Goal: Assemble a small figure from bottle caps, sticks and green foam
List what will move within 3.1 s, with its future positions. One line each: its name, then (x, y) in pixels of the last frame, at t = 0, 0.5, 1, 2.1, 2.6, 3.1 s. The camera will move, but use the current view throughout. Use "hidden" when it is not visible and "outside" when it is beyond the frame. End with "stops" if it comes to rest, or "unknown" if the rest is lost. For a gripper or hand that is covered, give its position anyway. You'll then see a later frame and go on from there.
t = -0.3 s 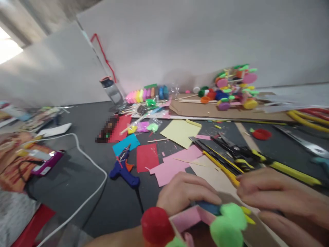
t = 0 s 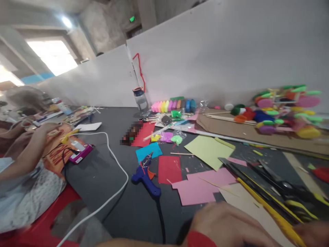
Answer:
figure of bottle caps, pink paper and green foam: (203, 242) (206, 229) (210, 214) (234, 205) stops

